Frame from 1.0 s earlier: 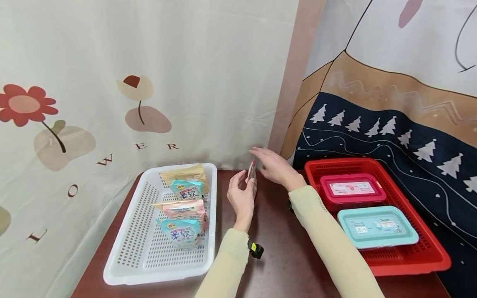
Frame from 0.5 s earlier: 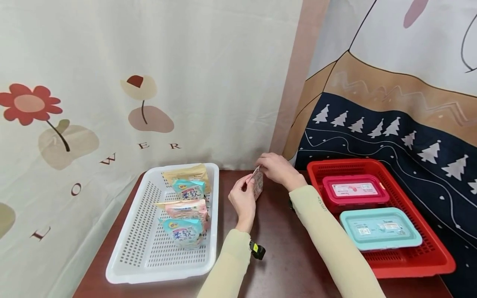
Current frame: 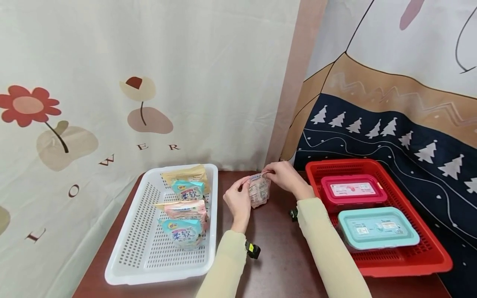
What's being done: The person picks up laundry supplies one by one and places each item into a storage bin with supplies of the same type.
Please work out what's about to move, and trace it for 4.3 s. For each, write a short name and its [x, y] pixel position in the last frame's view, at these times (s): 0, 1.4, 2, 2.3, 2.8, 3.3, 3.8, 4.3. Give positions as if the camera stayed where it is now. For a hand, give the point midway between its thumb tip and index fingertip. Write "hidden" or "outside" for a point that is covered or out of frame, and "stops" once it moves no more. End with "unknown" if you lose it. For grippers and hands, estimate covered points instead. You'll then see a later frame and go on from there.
pink detergent pouch: [259, 190] [267, 206] [256, 209] [243, 216] [217, 228] [197, 240] [185, 245] [185, 249]
left hand: [242, 178] [251, 188] [239, 192] [226, 198] [198, 210] [175, 222] [161, 230] [160, 240]
right hand: [257, 176] [271, 190] [260, 194] [247, 202] [223, 214] [202, 226] [188, 232] [185, 237]

